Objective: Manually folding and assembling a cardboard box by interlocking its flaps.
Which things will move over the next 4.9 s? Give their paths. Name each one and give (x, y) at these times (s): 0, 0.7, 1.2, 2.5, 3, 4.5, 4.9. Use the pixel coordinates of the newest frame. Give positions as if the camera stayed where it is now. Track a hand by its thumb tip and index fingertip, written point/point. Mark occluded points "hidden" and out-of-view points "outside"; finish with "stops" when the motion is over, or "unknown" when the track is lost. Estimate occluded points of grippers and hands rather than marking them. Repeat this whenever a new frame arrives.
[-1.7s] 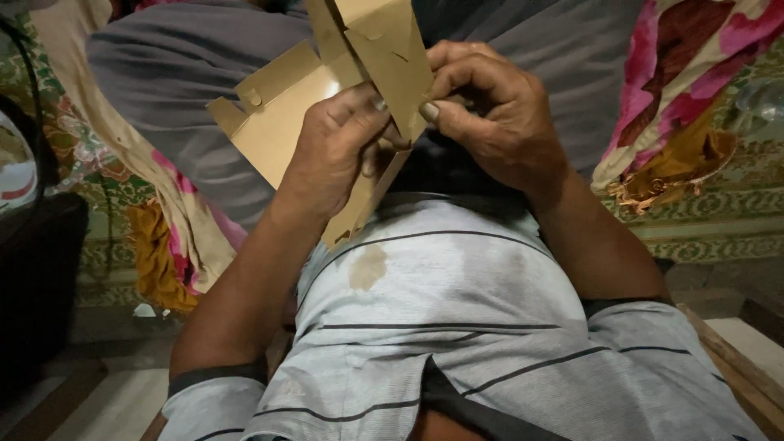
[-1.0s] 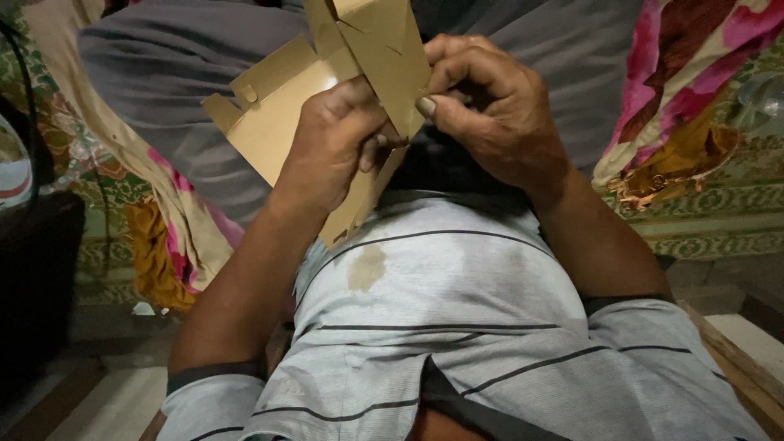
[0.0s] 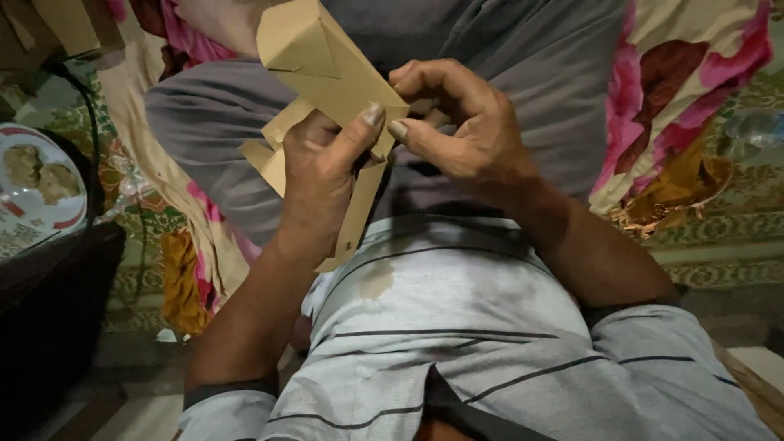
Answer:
brown cardboard box: (337, 104) (336, 114) (341, 115) (342, 118) (337, 114) (327, 124) (327, 123)
left hand: (375, 107)/(388, 103) (363, 106)/(386, 113) (374, 113)/(390, 124) (376, 128)/(385, 110) (376, 130)/(389, 143) (384, 123)/(388, 118) (378, 142)/(383, 131)
right hand: (396, 127)/(400, 90) (393, 132)/(396, 98) (400, 129)/(399, 97) (399, 131)/(398, 93) (401, 139)/(401, 90) (404, 142)/(390, 97) (398, 143)/(385, 105)

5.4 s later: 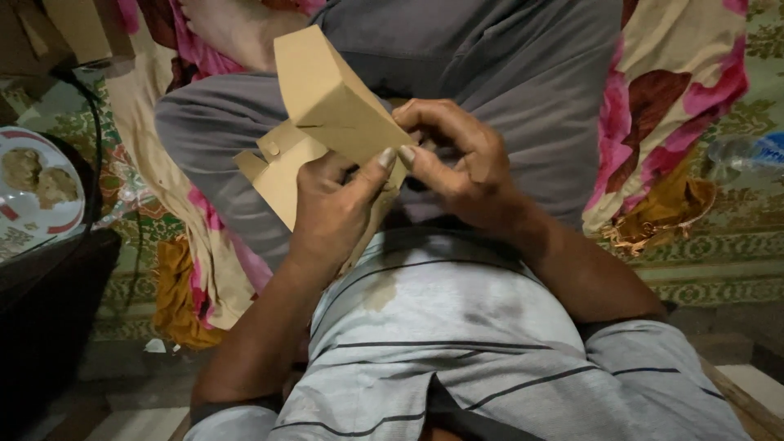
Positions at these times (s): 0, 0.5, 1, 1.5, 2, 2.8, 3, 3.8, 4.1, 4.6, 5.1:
brown cardboard box: (339, 137) (364, 137) (365, 140) (368, 138) (368, 141) (368, 139) (367, 137) (370, 125) stops
left hand: (388, 153)/(396, 143) (354, 170)/(368, 169) (338, 185)/(343, 177) (330, 197)/(333, 193) (381, 260)/(375, 242) (375, 238)/(372, 230) (388, 267)/(371, 242) (365, 193)/(361, 186) (363, 189)/(364, 179) (368, 190)/(371, 180) (374, 188)/(377, 174)
right hand: (406, 155)/(396, 124) (442, 101)/(431, 99) (472, 76)/(455, 79) (485, 84)/(481, 66) (439, 211)/(438, 191) (407, 227)/(390, 219) (408, 218)/(395, 209) (409, 187)/(403, 176) (409, 189)/(402, 184) (411, 195)/(398, 187) (417, 192)/(405, 183)

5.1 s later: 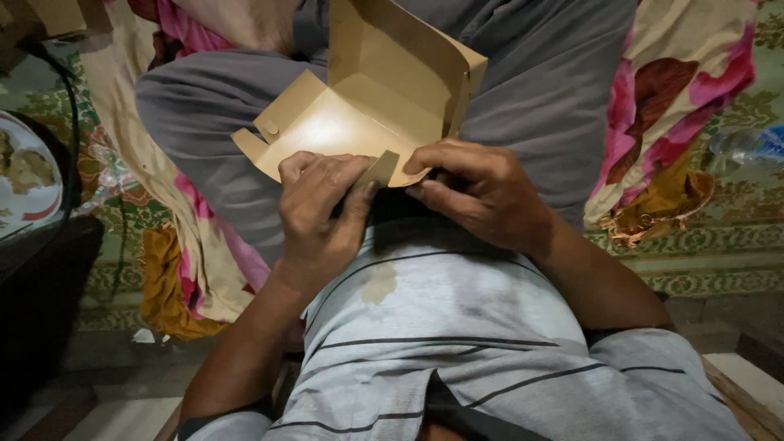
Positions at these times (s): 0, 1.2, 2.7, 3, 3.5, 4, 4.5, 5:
left hand: (374, 177)/(378, 162) (394, 182)/(389, 154) (396, 198)/(392, 170) (388, 189)/(389, 172) (400, 189)/(396, 177) (400, 190)/(398, 180) (407, 189)/(403, 183) (407, 193)/(405, 192)
right hand: (420, 182)/(408, 172) (411, 189)/(416, 185) (419, 193)/(423, 181) (414, 189)/(421, 174) (413, 191)/(419, 183) (415, 187)/(420, 171) (426, 181)/(438, 212) (417, 176)/(426, 206)

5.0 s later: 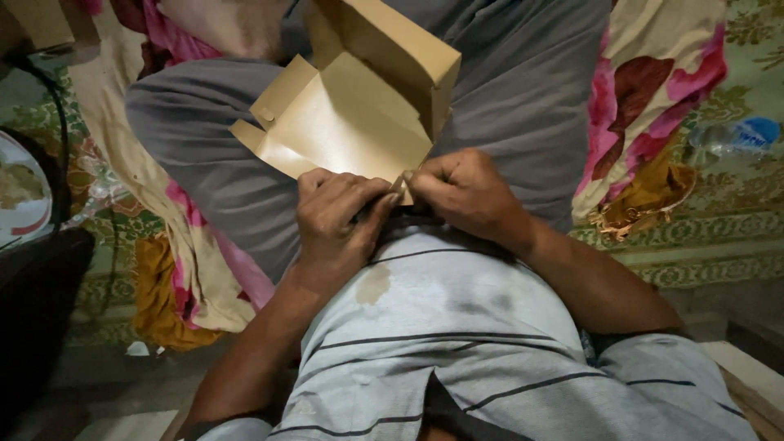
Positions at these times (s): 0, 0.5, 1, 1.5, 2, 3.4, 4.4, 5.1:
brown cardboard box: (359, 100) (382, 103) (393, 104) (392, 106) (390, 102) (384, 92) outside outside
left hand: (397, 191)/(396, 190) (440, 182)/(441, 177) (437, 198)/(438, 200) (423, 203)/(421, 198) (421, 196)/(417, 194) (440, 209)/(425, 194) (373, 76)/(370, 77) (369, 70)/(371, 72)
right hand: (407, 175)/(417, 205) (447, 152)/(454, 181) (464, 182)/(465, 202) (458, 185)/(457, 195) (457, 184)/(453, 190) (446, 175)/(447, 176) (408, 67)/(405, 76) (398, 65)/(395, 70)

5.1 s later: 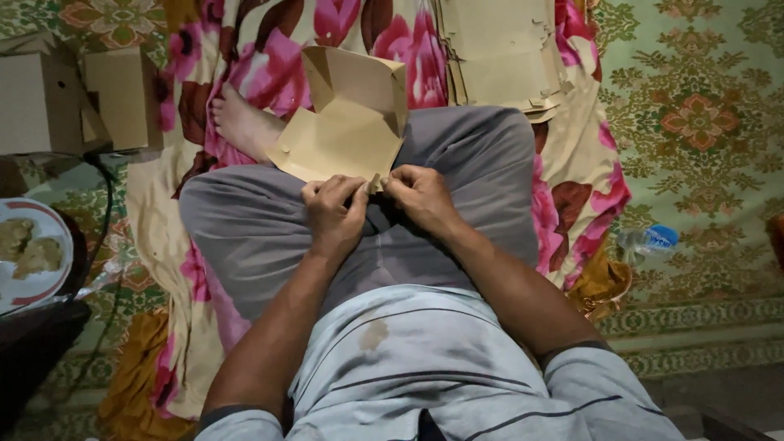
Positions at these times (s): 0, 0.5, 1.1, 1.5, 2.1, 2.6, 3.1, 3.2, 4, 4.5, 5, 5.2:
right hand: (388, 182)/(386, 185) (383, 182)/(382, 187) (384, 185)/(384, 187) (389, 182)/(385, 184) (384, 190)/(382, 191) (386, 190)/(378, 170) (385, 188)/(382, 178) (385, 187)/(383, 178) (385, 195)/(382, 188) stops

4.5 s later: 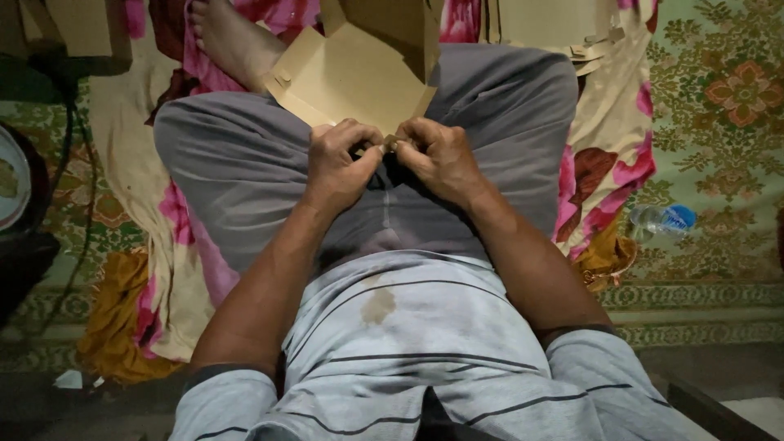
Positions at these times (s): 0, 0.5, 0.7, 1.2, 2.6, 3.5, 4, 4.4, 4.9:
brown cardboard box: (358, 56) (358, 57) (359, 58) (357, 63) (355, 64) (356, 66) (355, 68) (351, 68) (349, 71)
right hand: (397, 140)/(396, 138) (400, 143)/(392, 132) (400, 143)/(394, 132) (399, 141)/(394, 137) (400, 141)/(403, 109) (409, 134)/(406, 129) (411, 128)/(409, 123) (410, 132)/(407, 126) (400, 136)/(406, 138)

